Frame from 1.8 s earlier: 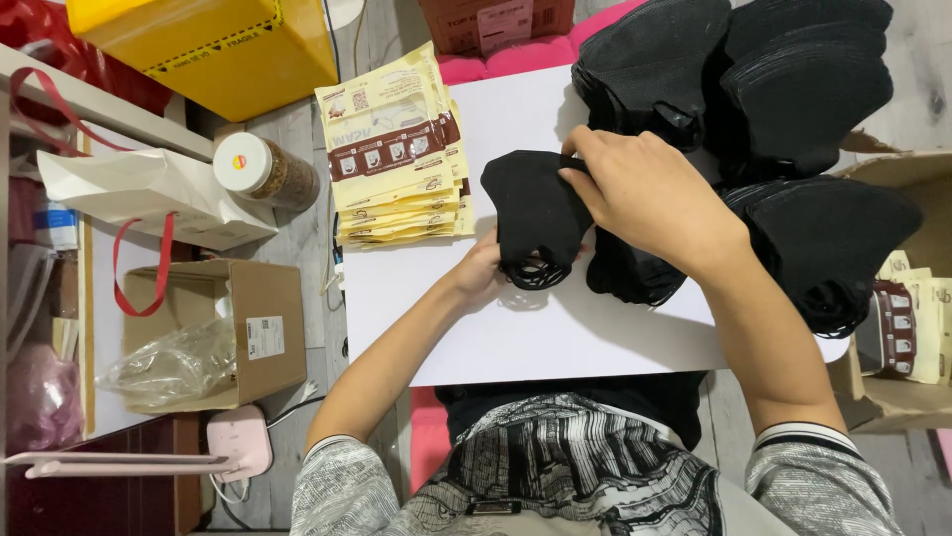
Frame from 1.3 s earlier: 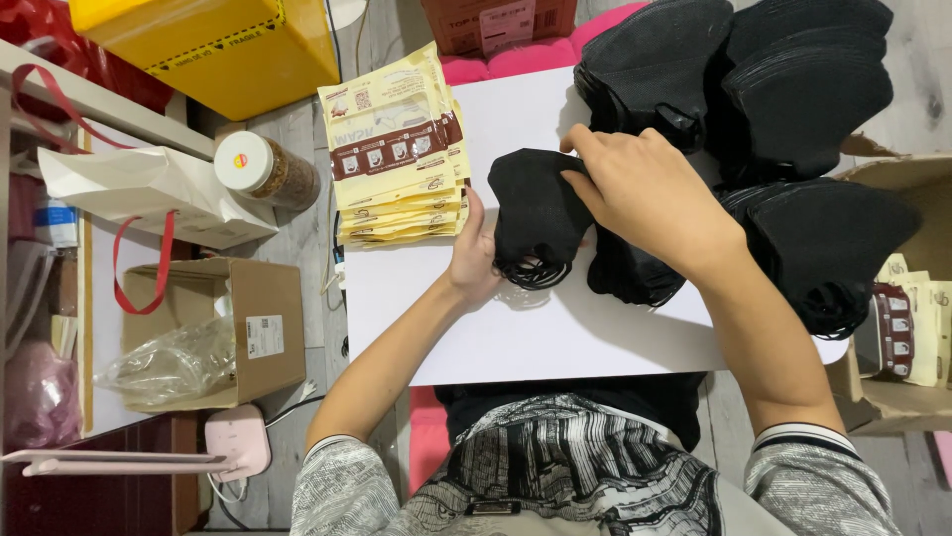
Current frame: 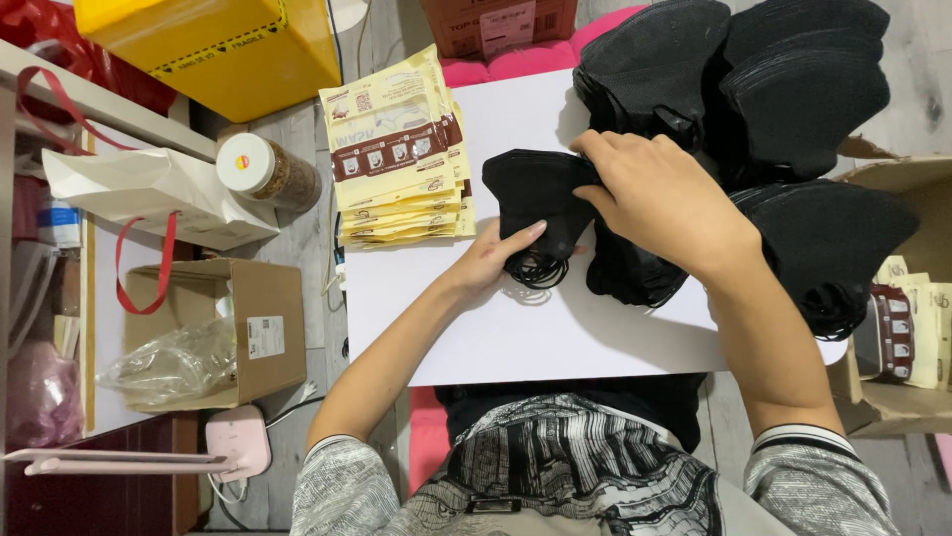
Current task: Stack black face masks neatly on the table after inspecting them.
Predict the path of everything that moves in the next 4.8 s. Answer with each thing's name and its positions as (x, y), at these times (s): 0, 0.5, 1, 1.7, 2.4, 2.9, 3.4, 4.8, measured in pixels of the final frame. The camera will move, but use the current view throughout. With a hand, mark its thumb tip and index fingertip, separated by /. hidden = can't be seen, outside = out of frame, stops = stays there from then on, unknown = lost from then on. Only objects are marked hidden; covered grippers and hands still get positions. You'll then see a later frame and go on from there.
bundle of black face masks: (540, 207) (541, 208) (541, 208) (542, 205) (537, 193) (529, 188) (524, 185) (521, 184)
left hand: (558, 231)/(569, 209) (550, 227)/(561, 208) (564, 243)/(573, 211) (564, 239)/(573, 214) (541, 221)/(568, 203) (538, 210)/(556, 193) (534, 206)/(550, 187) (536, 200)/(545, 191)
right hand: (584, 191)/(588, 166) (597, 201)/(593, 164) (603, 199)/(600, 162) (607, 194)/(606, 164) (609, 199)/(618, 164) (633, 200)/(636, 173) (644, 198)/(643, 182) (646, 180)/(625, 163)

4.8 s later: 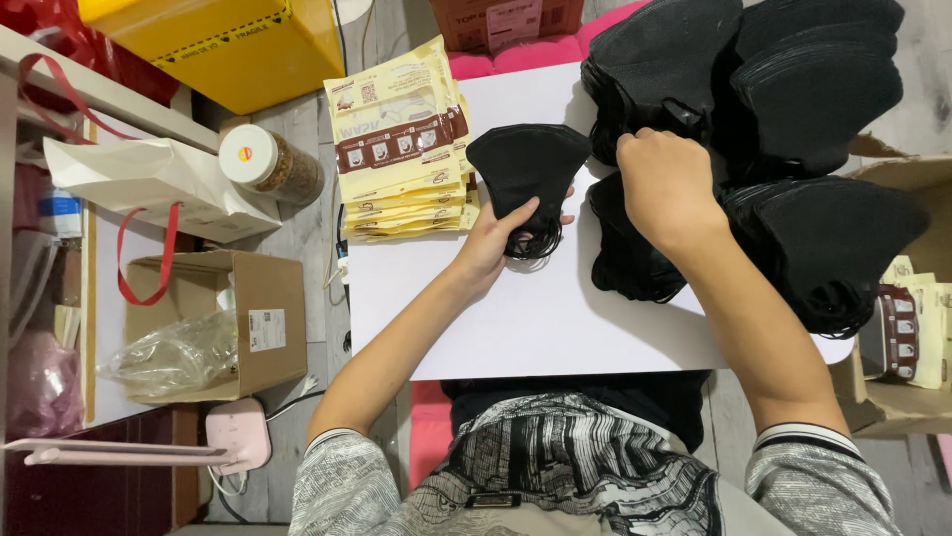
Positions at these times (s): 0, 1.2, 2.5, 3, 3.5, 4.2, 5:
black face mask: (631, 238) (631, 238) (645, 209) (643, 201) (619, 209) (567, 222) (544, 257)
left hand: (544, 195)/(552, 186) (545, 193)/(555, 190) (543, 203)/(561, 183) (543, 206)/(556, 189) (539, 205)/(544, 190) (536, 212)/(535, 204) (544, 207)/(552, 196)
right hand: (654, 177)/(633, 159) (671, 166)/(656, 170) (640, 163)/(649, 154) (634, 148)/(643, 135) (607, 166)/(626, 155) (597, 182)/(596, 171) (583, 242)/(556, 234)

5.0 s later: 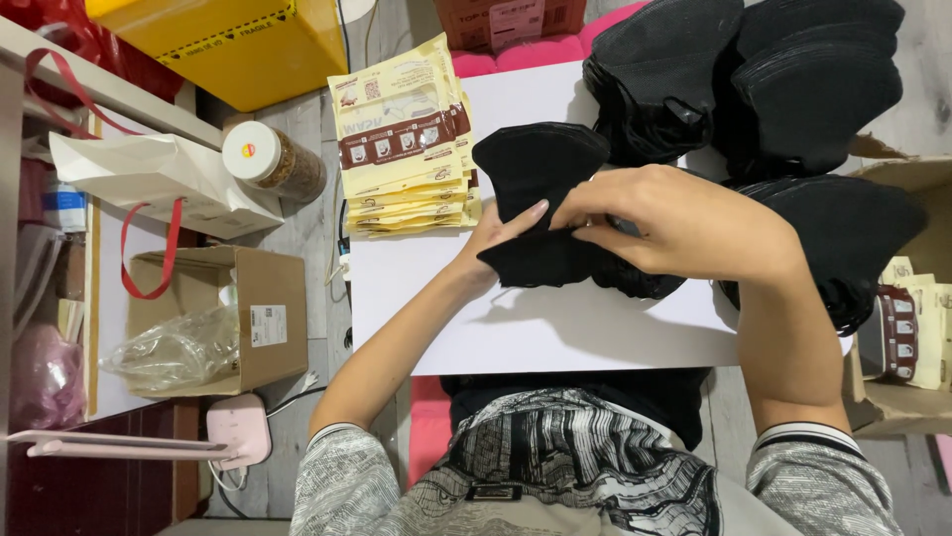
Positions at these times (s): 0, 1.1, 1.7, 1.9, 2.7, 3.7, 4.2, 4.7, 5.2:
bundle of black face masks: (535, 167) (544, 204) (547, 202) (548, 203) (539, 232) stops
black face mask: (544, 250) (544, 205) hidden hidden hidden hidden hidden hidden hidden
left hand: (545, 203)/(553, 193) (550, 243)/(579, 220) (547, 236)/(573, 217) (556, 230)/(567, 209) (513, 213)/(534, 194) (521, 202)/(544, 179) (510, 189)/(538, 179) stops
right hand: (583, 238)/(557, 229) (588, 176)/(603, 178) (585, 170)/(606, 144) (588, 168)/(597, 161) (573, 198)/(569, 188) (572, 208)/(591, 197) stops

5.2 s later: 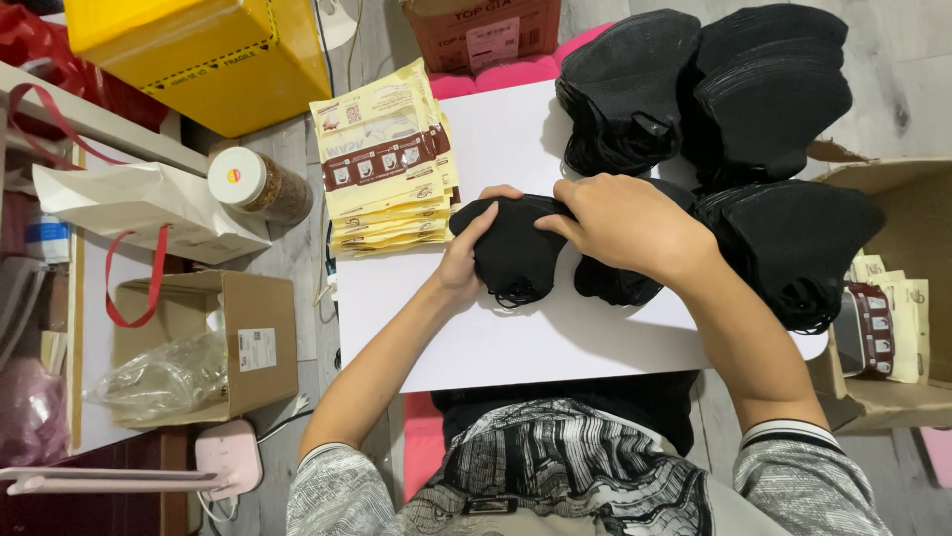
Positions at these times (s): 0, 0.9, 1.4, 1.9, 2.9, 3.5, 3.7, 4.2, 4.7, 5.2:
bundle of black face masks: (515, 244) (518, 236) (521, 223) (520, 215) (513, 196) stops
left hand: (495, 206)/(521, 196) (495, 215)/(518, 198) (541, 246)/(549, 213) (543, 242)/(549, 209) (535, 210)/(532, 194) stops
right hand: (550, 219)/(568, 211) (558, 216)/(566, 195) (568, 195)/(581, 179) (570, 188)/(585, 174) (620, 201)/(620, 190) (626, 189)/(610, 171) (623, 189)/(607, 168) (629, 190)/(610, 180) (634, 180)/(620, 176) (639, 179)/(623, 184)

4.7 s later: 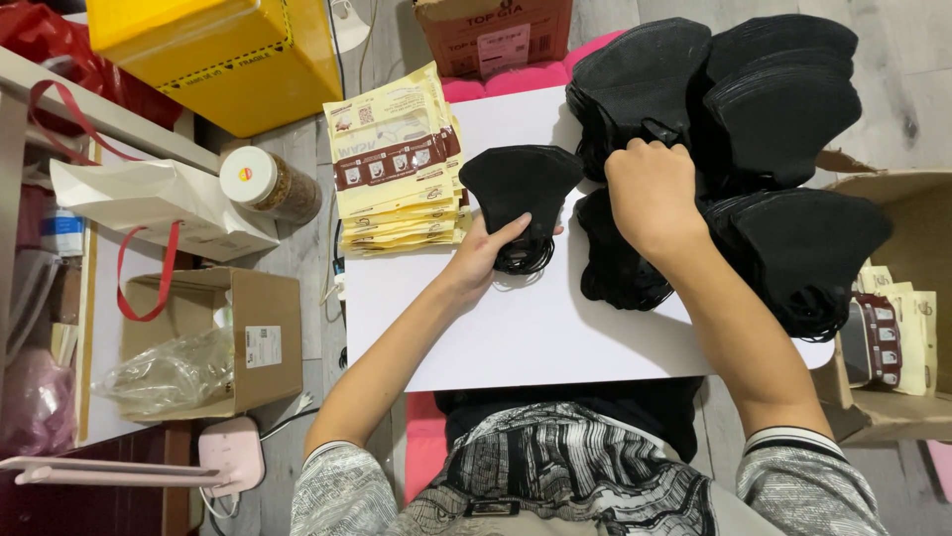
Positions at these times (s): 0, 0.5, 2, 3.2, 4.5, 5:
bundle of black face masks: (522, 197) (521, 198) (527, 200) (516, 198) (535, 228) (533, 225)
black face mask: (617, 253) (617, 253) (628, 230) (584, 205) (536, 225) hidden
left hand: (543, 213)/(540, 197) (545, 214)/(541, 198) (534, 219)/(548, 209) (530, 223)/(535, 210) (548, 250)/(556, 225) (555, 261)/(567, 231)
right hand: (642, 187)/(628, 182) (647, 186)/(631, 190) (609, 192)/(615, 188) (598, 179)/(577, 166) (557, 199)/(572, 190) (559, 192)/(576, 182)

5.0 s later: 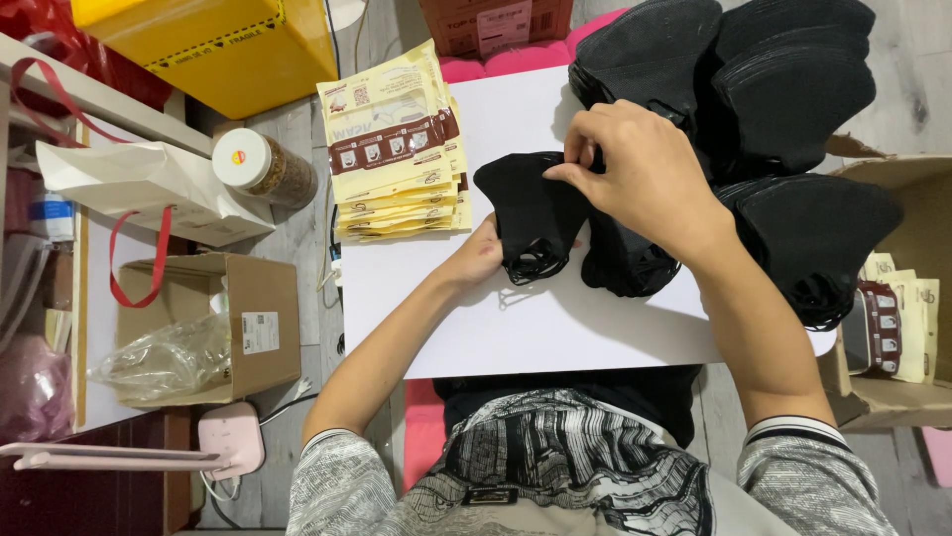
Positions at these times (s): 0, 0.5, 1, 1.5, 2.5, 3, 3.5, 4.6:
bundle of black face masks: (534, 210) (530, 204) (529, 203) (531, 210) (526, 197) (516, 203) (512, 197) (523, 226)
left hand: (557, 247)/(569, 217) (550, 237)/(561, 211) (524, 233)/(546, 209) (453, 199)/(519, 175) (489, 186)/(508, 168) (536, 217)/(520, 196) (519, 217)/(518, 191) (518, 221)/(499, 215)
right hand: (561, 176)/(579, 166) (552, 166)/(567, 152) (548, 160)/(566, 157) (550, 176)/(564, 173) (538, 197)/(549, 121) (538, 211)/(529, 182) (528, 212)/(528, 148) (546, 217)/(540, 190)

